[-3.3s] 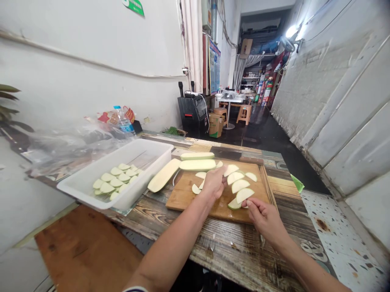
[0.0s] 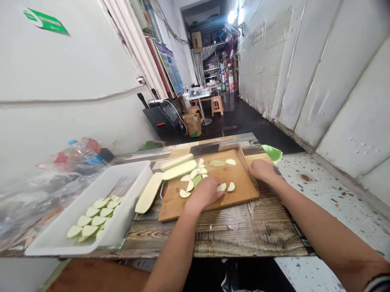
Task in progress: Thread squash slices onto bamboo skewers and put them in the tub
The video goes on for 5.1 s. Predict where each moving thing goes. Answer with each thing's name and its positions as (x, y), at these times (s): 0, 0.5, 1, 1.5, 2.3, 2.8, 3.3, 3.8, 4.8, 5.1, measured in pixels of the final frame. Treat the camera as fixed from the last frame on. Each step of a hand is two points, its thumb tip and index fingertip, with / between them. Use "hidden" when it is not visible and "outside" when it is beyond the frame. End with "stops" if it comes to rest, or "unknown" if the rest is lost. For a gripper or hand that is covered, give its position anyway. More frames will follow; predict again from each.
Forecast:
bamboo skewer: hidden (244, 145) (216, 181) (214, 181) (215, 182) (214, 182) (214, 181) (216, 182) (222, 187) (223, 187)
half-moon squash slice: (222, 187) (214, 167) (195, 162) (192, 162) (193, 162) (193, 161) (193, 161) (197, 162) (205, 162) (208, 162)
left hand: (223, 191)/(220, 190) (212, 168)/(213, 163) (192, 162)/(193, 160) (189, 160)/(189, 158) (189, 160)/(190, 158) (189, 160)/(190, 158) (190, 160)/(190, 158) (194, 159)/(195, 158) (202, 161)/(203, 161) (204, 162)/(205, 161)
right hand: (250, 168)/(252, 170) (249, 164)/(245, 168) (225, 189)/(218, 186) (225, 190)/(216, 185) (224, 190)/(216, 184) (225, 191)/(217, 185) (225, 190)/(218, 186) (223, 189)/(218, 187) (221, 188)/(218, 192) (220, 186)/(219, 191)

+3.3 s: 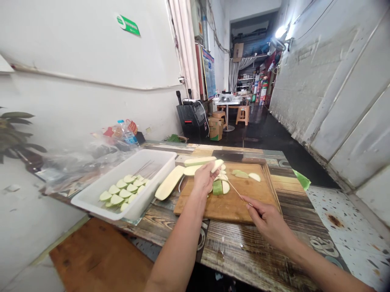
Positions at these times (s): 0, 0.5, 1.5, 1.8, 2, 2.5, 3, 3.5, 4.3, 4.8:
bamboo skewer: (236, 191) (239, 194) (243, 200) (245, 201) (245, 200) (244, 195) (244, 194) (253, 202) (270, 176) (268, 177)
half-moon squash slice: (218, 165) (221, 167) (230, 170) (232, 171) (232, 170) (233, 170) (234, 172) (247, 181) (270, 170) (267, 175)
left hand: (215, 163)/(216, 161) (220, 164)/(220, 162) (227, 167)/(228, 168) (229, 169)/(230, 168) (229, 169)/(230, 168) (229, 169)/(230, 168) (230, 170)/(230, 168) (243, 177)/(243, 176) (244, 176)/(246, 170) (243, 179)/(244, 178)
right hand: (248, 206)/(239, 197) (246, 203)/(238, 199) (243, 202)/(238, 204) (243, 200)/(239, 204) (243, 197)/(240, 202) (244, 198)/(239, 201) (243, 192)/(241, 196) (247, 186)/(244, 192) (267, 179)/(261, 182) (268, 182)/(262, 186)

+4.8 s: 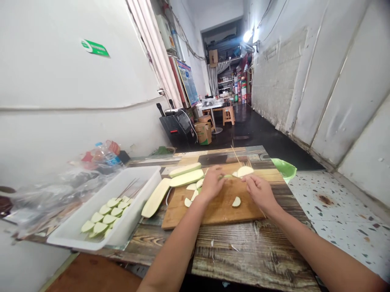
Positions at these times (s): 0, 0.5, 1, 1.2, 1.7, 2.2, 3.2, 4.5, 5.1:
bamboo skewer: (246, 174) (235, 179) (222, 193) (222, 193) (222, 193) (222, 193) (223, 197) (223, 191) (236, 174)
half-moon squash slice: (245, 171) (236, 179) (224, 195) (224, 195) (224, 196) (224, 195) (223, 196) (222, 189) (236, 172)
half-moon squash slice: (227, 177) (210, 170) (200, 169) (200, 170) (201, 170) (203, 171) (207, 171) (212, 173) (230, 164)
left hand: (226, 179)/(227, 178) (210, 168)/(210, 167) (199, 168)/(201, 167) (199, 168)/(200, 168) (200, 168)/(202, 168) (202, 169)/(203, 169) (206, 168)/(206, 169) (210, 171)/(210, 171) (218, 172)/(220, 170)
right hand: (246, 178)/(242, 182) (237, 188)/(235, 193) (227, 203)/(225, 208) (226, 203)/(225, 208) (227, 202)/(225, 208) (225, 201)/(225, 208) (224, 202)/(222, 209) (223, 194)/(222, 200) (237, 180)/(234, 183)

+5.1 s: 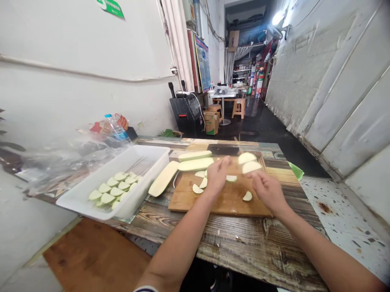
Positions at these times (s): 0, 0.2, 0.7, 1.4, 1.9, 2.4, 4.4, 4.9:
bamboo skewer: (252, 169) (264, 165) (260, 168) (251, 175) (236, 189) stops
half-moon squash slice: (252, 167) (264, 163) (260, 168) (251, 174) (236, 188) stops
half-moon squash slice: (247, 157) (260, 154) (256, 158) (246, 165) (229, 180) stops
half-moon squash slice: hidden hidden (235, 176) (228, 169) (215, 157) (215, 157) (217, 159) (217, 160)
left hand: (233, 164)/(235, 162) (235, 180)/(237, 179) (236, 177)/(239, 176) (228, 169)/(227, 161) (214, 158)/(213, 154) (212, 157)/(213, 156) (215, 157)/(215, 158) (215, 158)/(216, 157)
right hand: (253, 175)/(248, 177) (264, 171)/(258, 174) (261, 174)/(256, 179) (252, 182)/(247, 186) (240, 196)/(237, 202) (240, 195)/(237, 201) (241, 196)/(240, 201) (239, 191)/(235, 197)

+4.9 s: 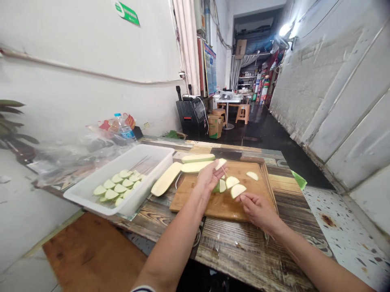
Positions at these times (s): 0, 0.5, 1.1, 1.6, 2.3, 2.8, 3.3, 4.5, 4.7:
bamboo skewer: (238, 191) (239, 191) (238, 192) (240, 190) (241, 187) (242, 185) (260, 174) (273, 171) (270, 173)
half-moon squash slice: (238, 191) (238, 189) (238, 191) (240, 189) (241, 186) (241, 185) (260, 174) (273, 171) (270, 173)
half-moon squash slice: (232, 182) (232, 180) (232, 182) (234, 180) (235, 177) (236, 176) (257, 165) (270, 162) (266, 164)
half-moon squash slice: (221, 164) (221, 163) (223, 164) (225, 164) (229, 167) (231, 168) (253, 156) (267, 154) (262, 156)
left hand: (218, 161)/(219, 161) (219, 161)/(220, 160) (220, 162)/(220, 162) (222, 163)/(222, 163) (227, 165)/(227, 164) (230, 166)/(232, 166) (221, 189)/(228, 182) (196, 174)/(197, 170) (199, 179)/(199, 178)
right hand: (241, 196)/(237, 202) (242, 194)/(237, 199) (240, 197)/(236, 203) (241, 198)/(238, 204) (243, 194)/(240, 200) (244, 192)/(240, 197) (262, 182)/(255, 184) (274, 178)/(266, 178) (270, 179)/(263, 180)

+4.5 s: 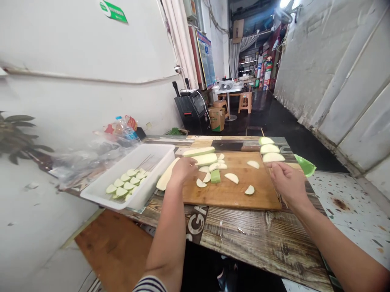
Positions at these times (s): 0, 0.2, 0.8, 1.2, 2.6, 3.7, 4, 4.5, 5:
bamboo skewer: (273, 158) (269, 160) (263, 162) (248, 173) (230, 189) (229, 190) (228, 190) (229, 190) (233, 185)
half-moon squash slice: (273, 157) (269, 160) (263, 162) (248, 172) (230, 189) (229, 190) (229, 189) (229, 189) (233, 185)
half-moon squash slice: (269, 149) (265, 151) (259, 154) (242, 164) (222, 181) (221, 182) (221, 182) (221, 181) (226, 176)
half-moon squash slice: (266, 141) (261, 143) (255, 147) (236, 157) (215, 175) (214, 176) (214, 176) (215, 175) (219, 169)
half-moon squash slice: hidden hidden (205, 170) (203, 168) (202, 161) (203, 162) (203, 162) (205, 162) (212, 159)
left hand: (198, 168)/(198, 164) (200, 171)/(201, 171) (204, 177)/(209, 173) (203, 168)/(207, 164) (201, 155)/(205, 149) (201, 155)/(209, 149) (200, 155)/(209, 149) (203, 155)/(212, 149) (210, 157)/(213, 156)
right hand: (273, 165)/(266, 165) (269, 166)/(263, 168) (263, 169)/(258, 172) (249, 180)/(244, 187) (234, 196)/(229, 201) (233, 197)/(231, 204) (233, 196)/(231, 204) (233, 197)/(230, 204) (237, 194)/(231, 197)

